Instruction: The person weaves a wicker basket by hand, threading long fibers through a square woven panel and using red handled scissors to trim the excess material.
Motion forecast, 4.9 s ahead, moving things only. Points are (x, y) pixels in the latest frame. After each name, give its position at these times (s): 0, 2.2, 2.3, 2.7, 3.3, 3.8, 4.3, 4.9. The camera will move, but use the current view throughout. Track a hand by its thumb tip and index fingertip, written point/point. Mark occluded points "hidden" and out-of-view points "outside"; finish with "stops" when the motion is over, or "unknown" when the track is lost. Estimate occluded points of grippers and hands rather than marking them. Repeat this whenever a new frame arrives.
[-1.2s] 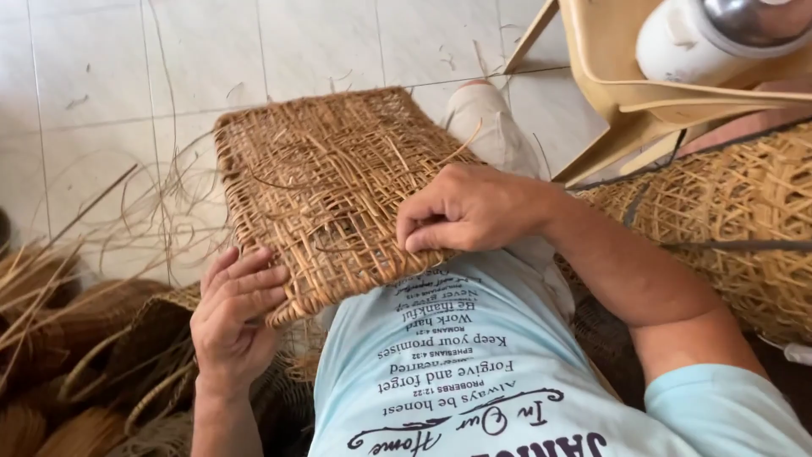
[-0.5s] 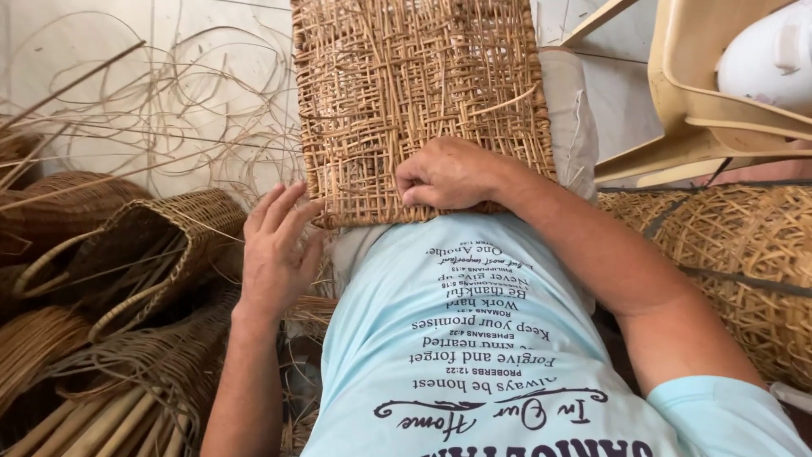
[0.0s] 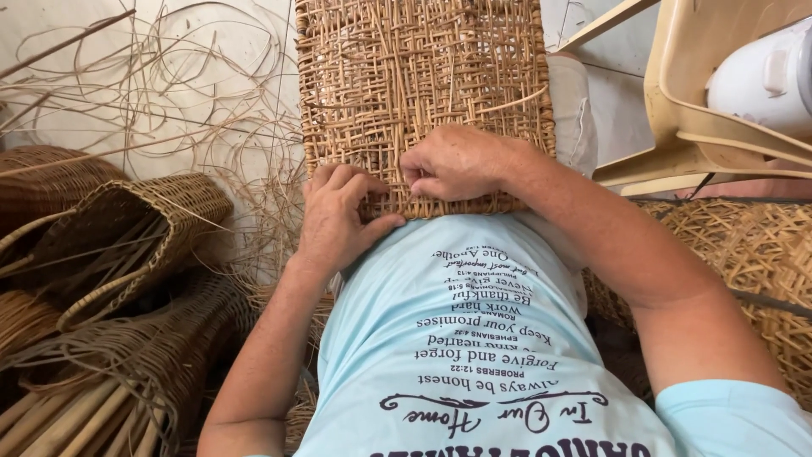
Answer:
square woven wicker panel: (422, 95) (404, 74) (403, 71) (397, 52) (405, 50) (410, 66) (406, 61) (404, 61)
long wicker fiber strand: hidden hidden (425, 106) (406, 111) (377, 118) (380, 96) (372, 87) (373, 74)
left hand: (400, 221)/(383, 192) (399, 186)/(389, 172) (403, 176)/(389, 167) (395, 164)/(388, 155) (379, 122)/(376, 105) (368, 53)/(358, 35) (357, 25)/(339, 18) (359, 17)/(350, 8)

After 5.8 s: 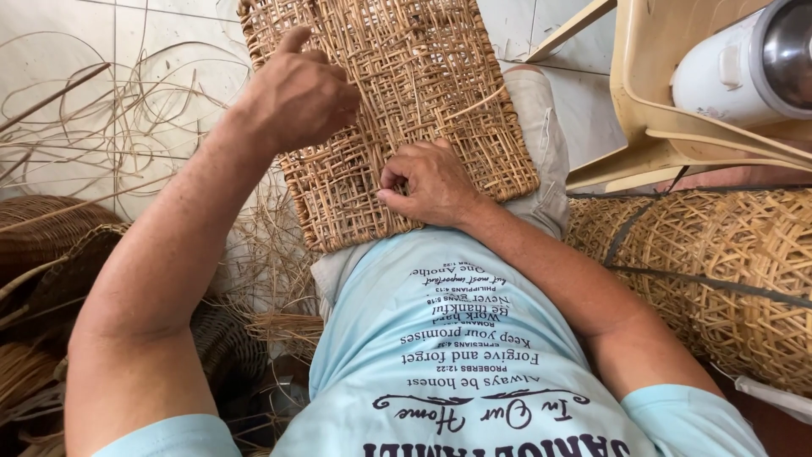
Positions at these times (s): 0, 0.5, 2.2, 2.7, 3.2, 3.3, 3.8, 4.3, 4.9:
square woven wicker panel: (387, 114) (391, 93) (374, 79) stops
red handled scissors: hidden hidden (739, 334) (553, 267) (411, 149) (412, 159) (387, 188) (370, 163) (367, 151)
long wicker fiber strand: (369, 142) hidden (358, 129) (355, 125) (353, 115) (353, 109) (353, 106) (352, 92) (347, 117)
left hand: (356, 112)/(331, 121) (360, 92)/(348, 85) (343, 56)/(327, 59) (333, 50)/(316, 55) (330, 77)/(317, 83) (332, 70)/(320, 80) (343, 70)/(335, 84) (340, 77)/(340, 95) (334, 111)/(340, 121)
right hand: (379, 193)/(391, 190) (375, 192)/(388, 179) (738, 353)/(741, 345) (553, 280)/(563, 280) (410, 193)/(410, 178) (419, 201)/(407, 195) (397, 229)/(397, 228) (377, 192)/(372, 216) (380, 178)/(363, 196)

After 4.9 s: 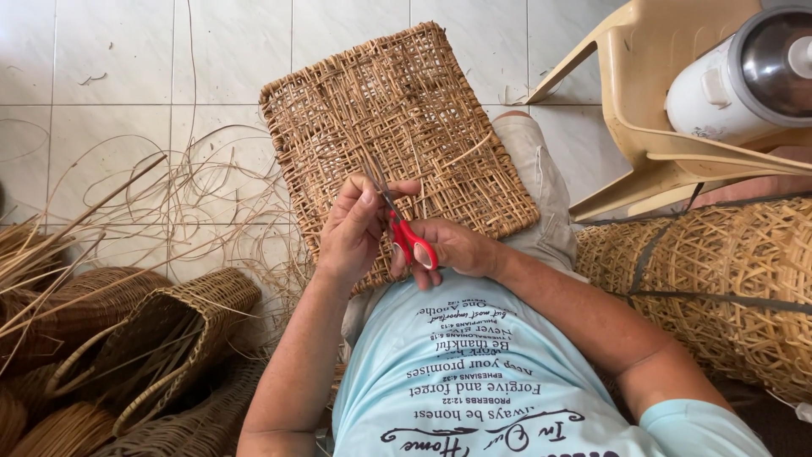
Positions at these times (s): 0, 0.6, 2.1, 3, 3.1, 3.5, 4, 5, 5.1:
red handled scissors: (398, 226) (409, 233) hidden outside stops
long wicker fiber strand: (378, 193) (396, 201) (562, 243) (692, 371) (693, 382) (664, 358) (699, 345) (704, 235) (688, 242)
left hand: (367, 191)/(372, 197) (379, 195)/(382, 198) (550, 248)/(552, 246) (623, 347)/(629, 299) (575, 338)/(562, 306) (570, 337)/(562, 332) (664, 378)/(685, 363) (628, 221)/(656, 199) (620, 245)/(643, 228)
right hand: (412, 248)/(397, 263) (416, 259)/(420, 271) outside outside outside outside outside outside outside

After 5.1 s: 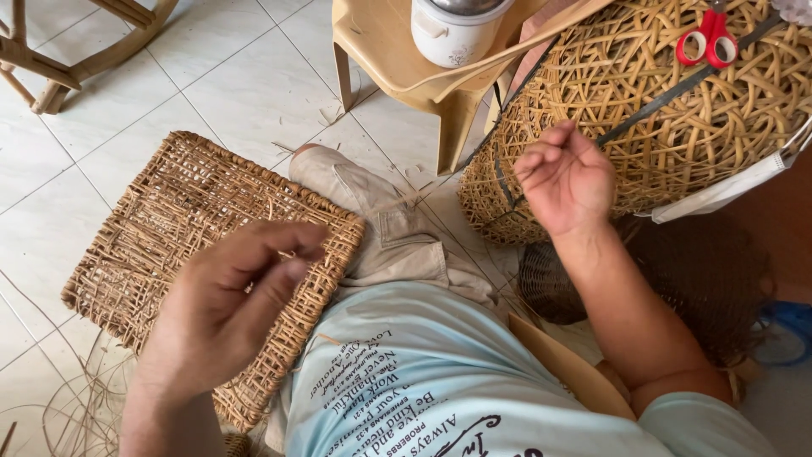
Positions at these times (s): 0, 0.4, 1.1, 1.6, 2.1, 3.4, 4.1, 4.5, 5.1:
square woven wicker panel: (209, 260) (209, 260) (209, 260) (209, 260) (209, 260) (209, 260) (209, 260) (209, 260) (183, 264)
long wicker fiber strand: (406, 199) (426, 237) (477, 214) (421, 236) (553, 271) (468, 299) (338, 269) (296, 308) (283, 315)
left hand: (301, 272)/(320, 240) (312, 347)/(343, 293) (411, 215)/(423, 198) (202, 315)/(215, 301) (462, 218)/(465, 217) (260, 313)/(271, 312) (143, 362)/(133, 345) (181, 405)/(152, 391) (205, 389)/(176, 346)
right hand: (569, 125)/(570, 128) (605, 79)/(594, 80) (580, 144)/(550, 144) (611, 107)/(585, 117) (624, 144)/(596, 130) (435, 243)/(398, 216) (307, 288)/(280, 264) (462, 306)/(447, 285) (355, 261)/(301, 229)

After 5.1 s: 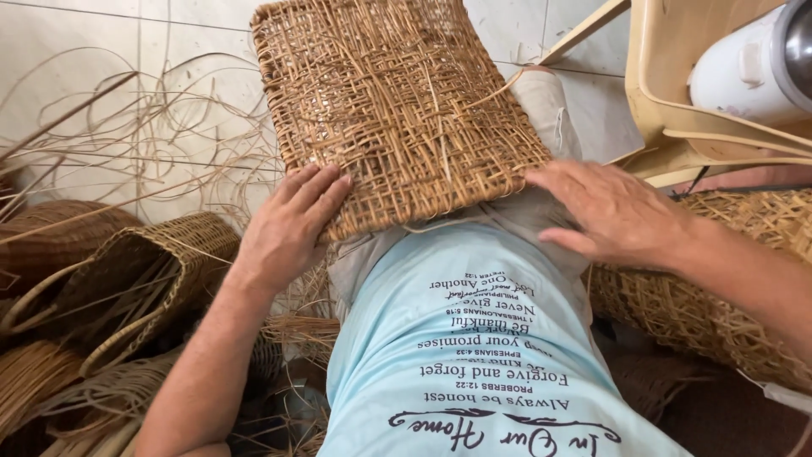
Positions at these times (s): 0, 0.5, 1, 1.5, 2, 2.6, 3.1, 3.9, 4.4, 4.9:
square woven wicker panel: (393, 108) (421, 81) (516, 34) (550, 79) (584, 106) (619, 99) (649, 107) (496, 134) (456, 107) (451, 107)
long wicker fiber strand: (438, 226) (438, 226) (438, 226) outside outside (476, 8) (509, 26) (516, 173) (496, 175) (494, 178)
left hand: (330, 226)/(347, 175) (311, 129)/(340, 71) (264, 40)/outside (586, 4)/outside (615, 41)/(619, 3) (561, 57)/outside (597, 108)/(672, 52) (497, 306)/(504, 281) (481, 250)/(476, 239) (474, 244)/(457, 216)
right hand: (542, 241)/(528, 177) (549, 122)/(527, 94) (750, 73)/(750, 55) (749, 103)/(752, 87) outside outside (597, 20)/(730, 33) (641, 208)/(559, 193) (557, 189)/(518, 176) (527, 223)/(504, 178)

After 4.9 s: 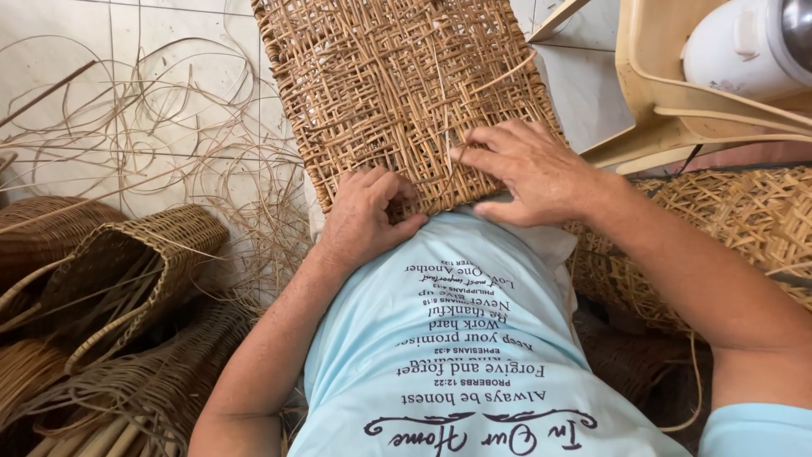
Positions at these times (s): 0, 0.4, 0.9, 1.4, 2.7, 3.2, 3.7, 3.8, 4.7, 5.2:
square woven wicker panel: (406, 89) (408, 89) (407, 98) (414, 101) (421, 103) (421, 106) (420, 104) (417, 105) (418, 114) (412, 115)
long wicker fiber strand: (444, 159) (422, 151) (419, 154) hidden (416, 163) (421, 151) (427, 114) (427, 109) (393, 111) (355, 116)
left hand: (427, 224)/(409, 197) (429, 223)/(407, 202) (432, 216)/(429, 203) (437, 212)/(435, 195) (423, 219)/(411, 181) (415, 213)/(386, 183) (425, 210)/(383, 186) (424, 211)/(382, 185) (423, 214)/(384, 191) (422, 215)/(382, 192)
right hand: (476, 202)/(455, 158) (420, 164)/(426, 172) (418, 167)/(430, 174) (619, 423)/(587, 381) (419, 168)/(428, 175) (420, 160)/(439, 172) (422, 156)/(440, 169) (421, 150)/(437, 165) (404, 135)/(396, 125) (388, 121)/(377, 109)

